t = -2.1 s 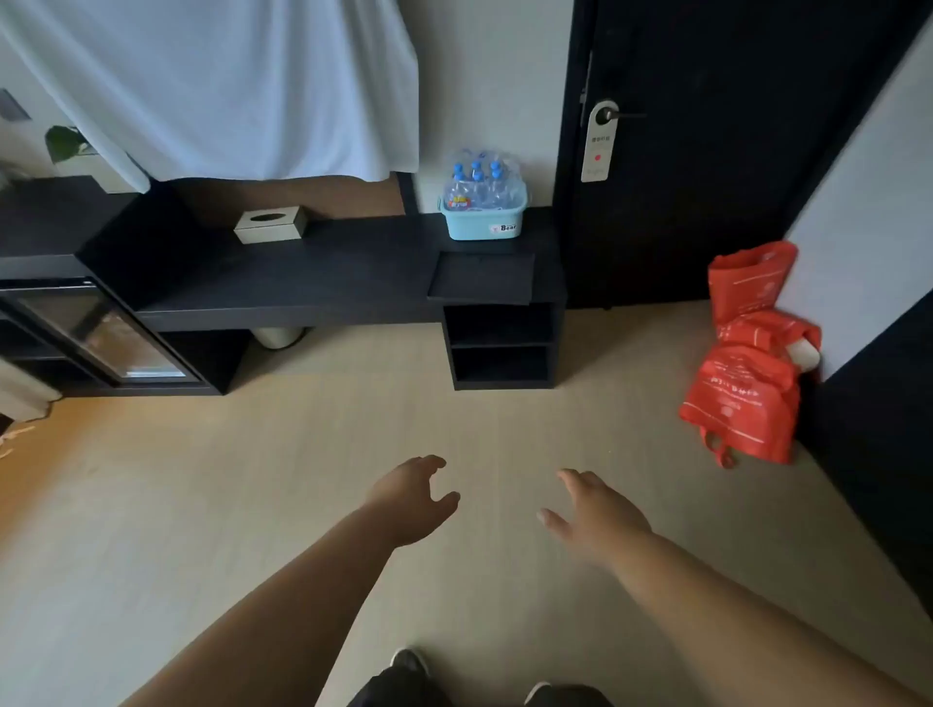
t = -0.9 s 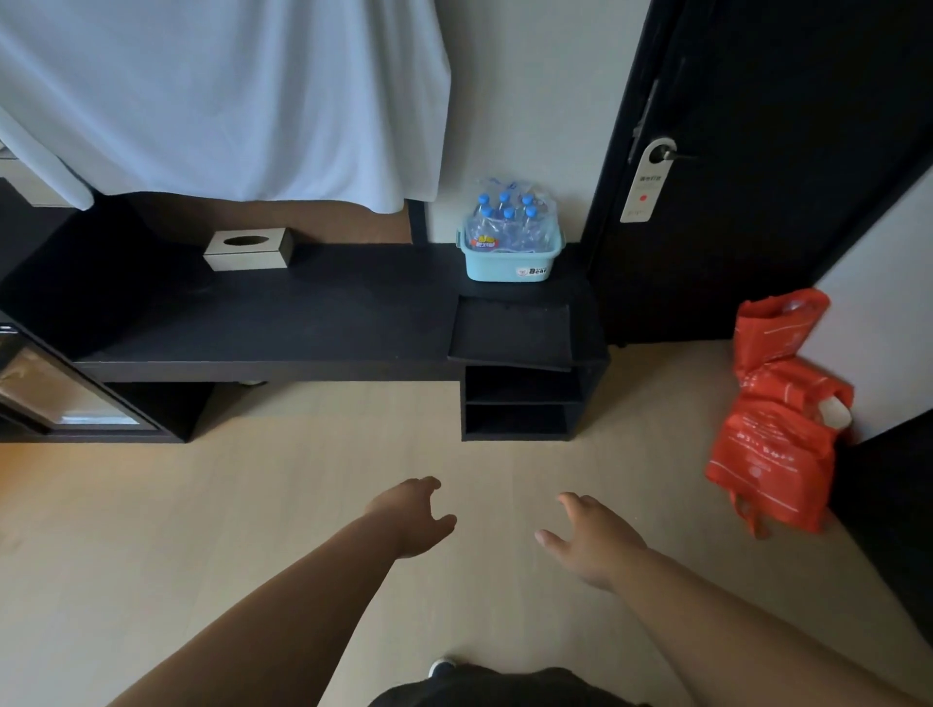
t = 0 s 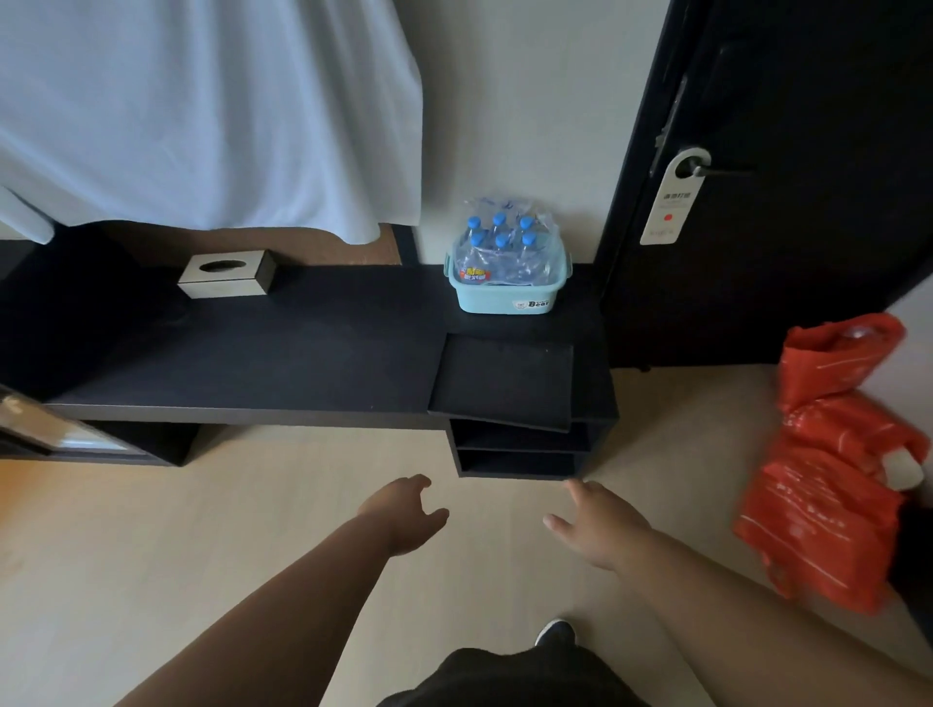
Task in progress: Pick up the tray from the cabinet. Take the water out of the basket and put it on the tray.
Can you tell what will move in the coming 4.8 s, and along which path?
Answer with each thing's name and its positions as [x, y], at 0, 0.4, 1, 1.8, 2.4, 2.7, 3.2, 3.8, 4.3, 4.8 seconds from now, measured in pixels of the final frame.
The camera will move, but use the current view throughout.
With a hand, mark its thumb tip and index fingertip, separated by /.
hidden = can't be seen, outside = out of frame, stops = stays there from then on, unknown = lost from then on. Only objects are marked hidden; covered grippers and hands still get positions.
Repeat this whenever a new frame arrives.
blue-capped water bottle: [475, 261] [475, 261] [475, 261] [475, 261] [475, 261] [475, 261] [475, 261] [477, 249] [475, 190] [471, 258]
blue-capped water bottle: [501, 262] [501, 262] [501, 262] [501, 262] [501, 262] [501, 262] [501, 262] [502, 249] [502, 186] [500, 254]
left hand: [447, 509]/[426, 479] [463, 467]/[439, 445] [448, 376]/[434, 366] [439, 328]/[427, 320] [471, 289]/[458, 291] [475, 255]/[465, 256] [480, 237]/[475, 232] [478, 232]/[477, 232] [478, 165]/[474, 167] [479, 227]/[472, 230]
right hand: [547, 511]/[566, 477] [569, 453]/[583, 429] [552, 384]/[568, 367] [520, 337]/[538, 329] [537, 291]/[549, 290] [528, 265]/[535, 269] [497, 234]/[507, 233] [497, 230]/[503, 229] [498, 160]/[505, 157] [497, 221]/[509, 225]

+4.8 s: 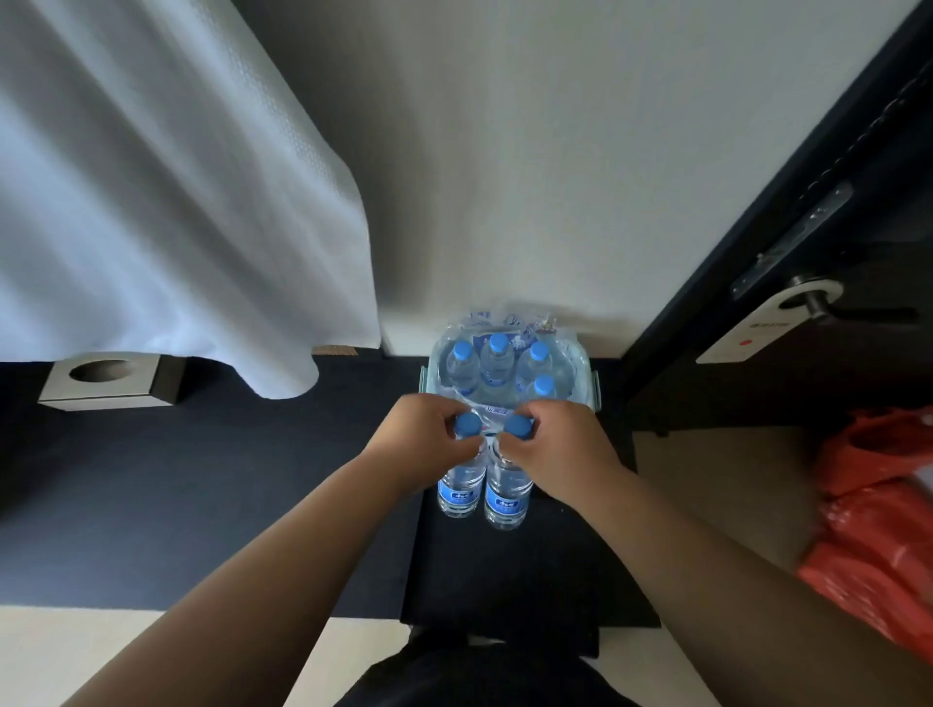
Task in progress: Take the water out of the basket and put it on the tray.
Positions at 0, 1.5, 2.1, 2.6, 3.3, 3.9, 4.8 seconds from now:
blue-capped water bottle: [461, 475] [431, 545] stops
blue-capped water bottle: [509, 483] [465, 545] [466, 556] stops
blue-capped water bottle: [462, 367] [462, 367] [462, 367] [467, 372] [467, 366] [503, 503] [503, 564]
blue-capped water bottle: [497, 361] [497, 361] [497, 361] [497, 370] [514, 369] [549, 505] [540, 577]
left hand: [474, 439]/[461, 440] [450, 475]/[433, 478] [454, 353]/[439, 350] [464, 361]/[465, 352] [479, 337]/[465, 328] [521, 467]/[498, 469] [520, 495]/[496, 504]
right hand: [505, 437]/[524, 445] [475, 482]/[490, 495] [482, 363]/[493, 359] [505, 367]/[500, 348] [506, 343]/[522, 328] [538, 470]/[555, 469] [533, 506]/[543, 523]

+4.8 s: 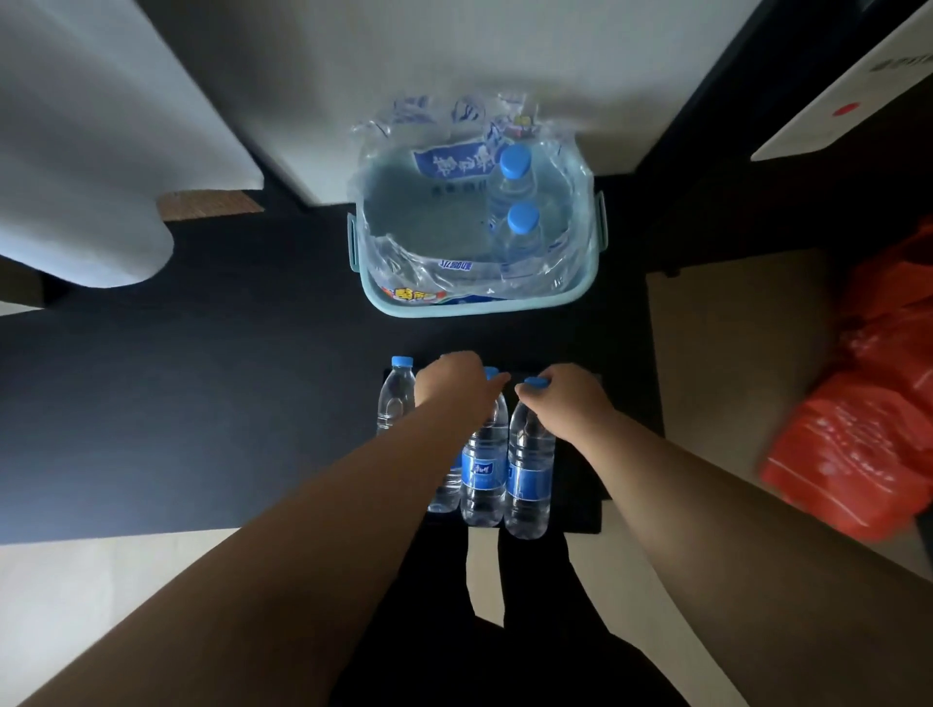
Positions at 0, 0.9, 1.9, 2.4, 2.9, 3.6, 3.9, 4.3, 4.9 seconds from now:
blue-capped water bottle: [512, 181] [512, 181] [507, 187] [472, 198] [449, 230] [452, 471] [466, 464] [462, 458] [466, 454]
blue-capped water bottle: [520, 241] [520, 241] [517, 243] [534, 225] [585, 232] [593, 466] [584, 473] [585, 467] [584, 461]
left hand: [502, 372]/[471, 386] [473, 355]/[452, 355] [498, 185]/[521, 161] [480, 161]/[481, 141] [436, 161]/[426, 123] [468, 416]/[458, 405] [487, 391]/[464, 391] [480, 376]/[457, 377] [451, 385]/[427, 405]
right hand: [518, 385]/[532, 403] [538, 335]/[553, 342] [505, 226]/[532, 203] [532, 191]/[548, 175] [601, 193]/[633, 165] [590, 417]/[605, 416] [568, 411]/[584, 416] [577, 395]/[592, 405] [583, 415]/[600, 430]

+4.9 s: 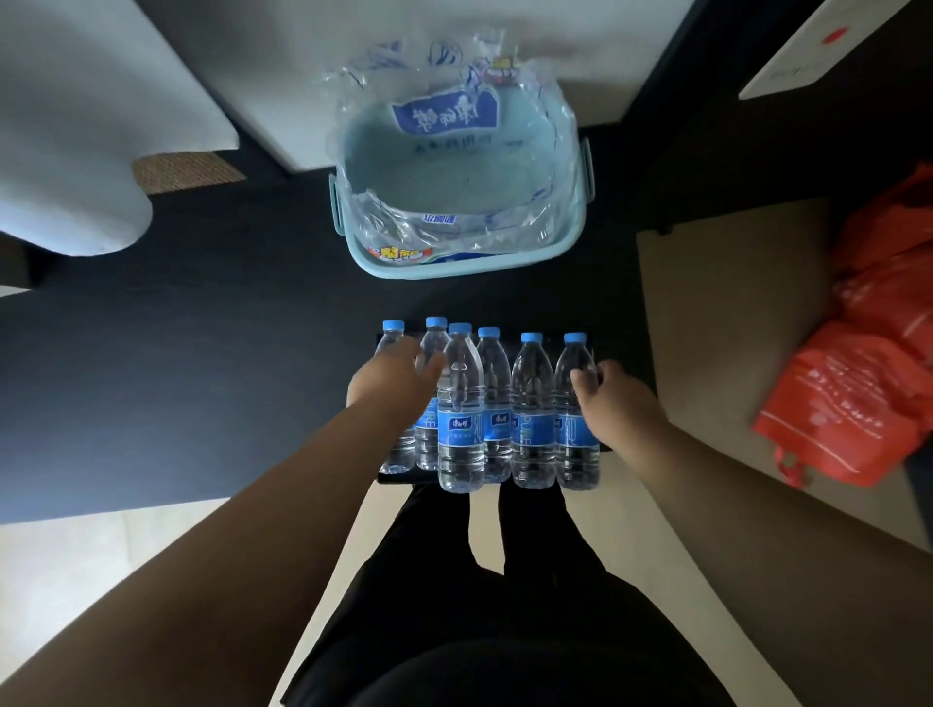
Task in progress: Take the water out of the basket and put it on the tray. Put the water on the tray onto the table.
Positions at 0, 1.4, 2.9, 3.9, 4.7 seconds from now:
black rectangular tray: [490, 410] [485, 408] [429, 426] outside outside
blue-capped water bottle: [397, 408] [392, 397] [272, 488] outside outside
blue-capped water bottle: [430, 399] [431, 395] [325, 454] outside outside
blue-capped water bottle: [496, 408] [494, 408] [437, 411] outside outside
blue-capped water bottle: [534, 414] [532, 416] [503, 395] outside outside
blue-capped water bottle: [461, 411] [459, 413] [372, 440] outside outside
blue-capped water bottle: [577, 414] [578, 416] [572, 352] outside outside
left hand: [443, 344]/[420, 365] [424, 390]/[375, 404] [317, 467]/[283, 482] outside outside
right hand: [576, 368]/[593, 383] [552, 369]/[587, 395] [505, 327]/[556, 289] outside/[142, 606] outside

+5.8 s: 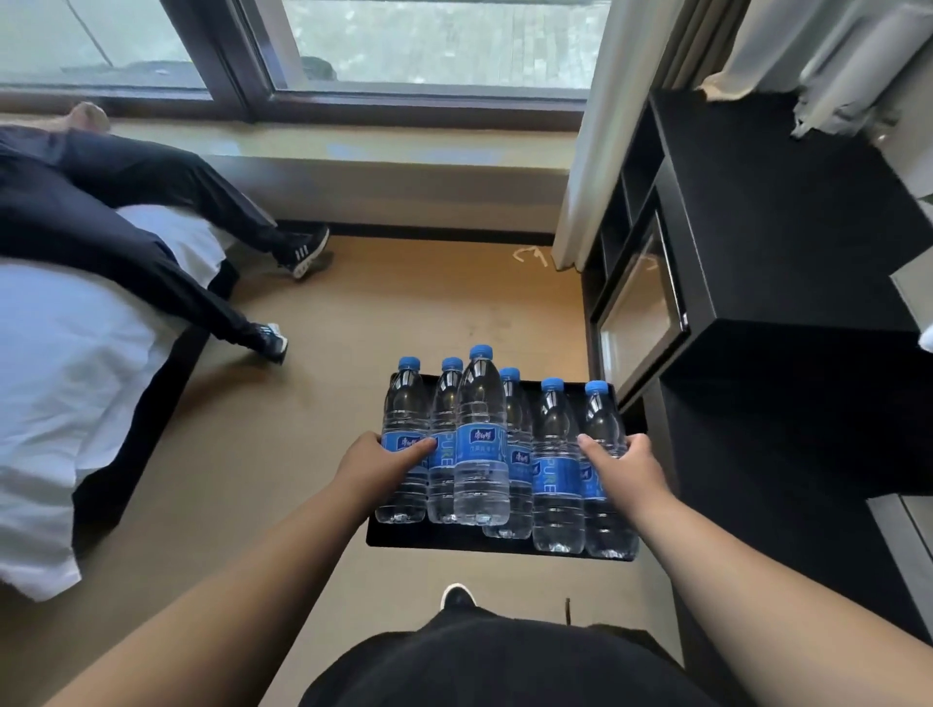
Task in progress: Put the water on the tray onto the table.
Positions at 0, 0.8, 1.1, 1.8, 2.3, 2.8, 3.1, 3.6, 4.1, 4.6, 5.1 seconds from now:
black rectangular tray: [497, 465] [528, 333] [546, 297] [574, 213] [620, 191] [679, 203] [702, 219] [707, 236] [704, 242] stops
blue-capped water bottle: [405, 442] [460, 296] [483, 253] [528, 149] [590, 111] [669, 112] [707, 122] [732, 130] [733, 138] [731, 139] [725, 151]
blue-capped water bottle: [445, 442] [483, 313] [500, 274] [543, 182] [603, 153] [673, 160] [705, 174] [721, 185] [719, 193] [719, 201] [719, 201]
blue-capped water bottle: [515, 455] [546, 305] [563, 262] [592, 175] [640, 152] [706, 165] [731, 185] [738, 197] [735, 204] stops
blue-capped water bottle: [557, 466] [579, 309] [596, 266] [617, 182] [658, 163] [719, 181] [738, 203] [740, 218] [736, 225] stops
blue-capped water bottle: [481, 437] [522, 286] [541, 242] [575, 150] [631, 121] [703, 131] [734, 147] [749, 158] [750, 166] [750, 168] [747, 176]
blue-capped water bottle: [605, 471] [625, 274] [644, 226] [649, 137] [683, 117] [752, 138] [772, 164] [772, 180] [769, 187] [780, 187] [780, 187]
left hand: [436, 442]/[404, 450] [490, 283]/[461, 300] [511, 243]/[487, 256] [548, 139]/[522, 150] [609, 100]/[587, 112] [686, 105]/[664, 117] [719, 123]/[698, 130] [740, 137]/[714, 144] [741, 143]/[730, 145] [766, 132]/[751, 133] [784, 141]/[769, 143]
right hand: [579, 436]/[615, 443] [599, 275]/[623, 290] [616, 229]/[637, 244] [640, 156]/[654, 174] [687, 145]/[694, 164] [755, 162]/[757, 188] [776, 184]/[775, 211] [777, 198]/[774, 225] [768, 211]/[761, 227] [792, 197]/[825, 226] [814, 143]/[796, 167]

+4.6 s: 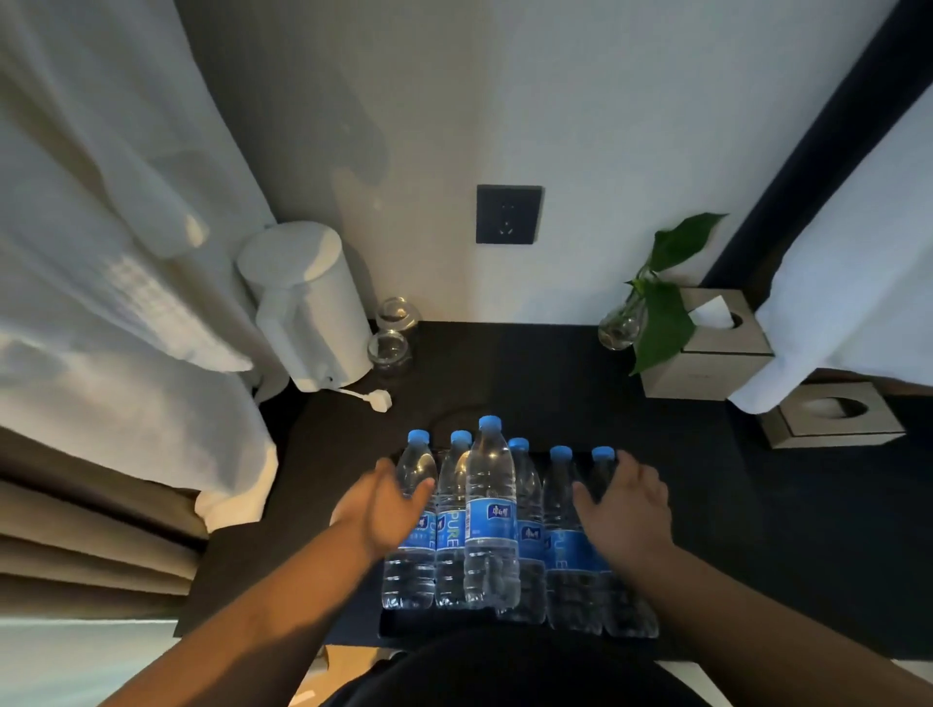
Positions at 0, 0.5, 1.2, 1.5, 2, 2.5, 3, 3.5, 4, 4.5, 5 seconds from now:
blue-capped water bottle: [413, 525] [413, 523] [395, 511] [396, 472] [438, 324] [446, 287] stops
blue-capped water bottle: [452, 522] [452, 522] [452, 522] [452, 522] [452, 522] [452, 522] [452, 522] [468, 531] [459, 525] [457, 435] [439, 362]
blue-capped water bottle: [526, 534] [526, 534] [526, 534] [526, 534] [526, 534] [526, 534] [526, 534] [519, 536] [513, 518] [511, 441] [526, 352]
blue-capped water bottle: [491, 515] [498, 518] [491, 511] [491, 444] [490, 318] [482, 297] stops
left hand: [428, 476]/[397, 482] [430, 442]/[406, 450] [410, 437]/[401, 448] [413, 398]/[391, 401] [448, 286]/[432, 285] [463, 252]/[442, 248] [455, 385]/[437, 385] [484, 433]/[466, 445] [471, 432]/[449, 443] [468, 390]/[447, 385] [447, 315]/[430, 315]
right hand: [576, 482]/[621, 455] [472, 422]/[494, 446] [472, 410]/[499, 428] [477, 366]/[503, 374] [484, 279]/[496, 278] [477, 258]/[486, 259] [493, 399]/[510, 399] [491, 444]/[515, 449] [496, 430]/[527, 434] [501, 376]/[523, 375] [523, 307]/[527, 304]

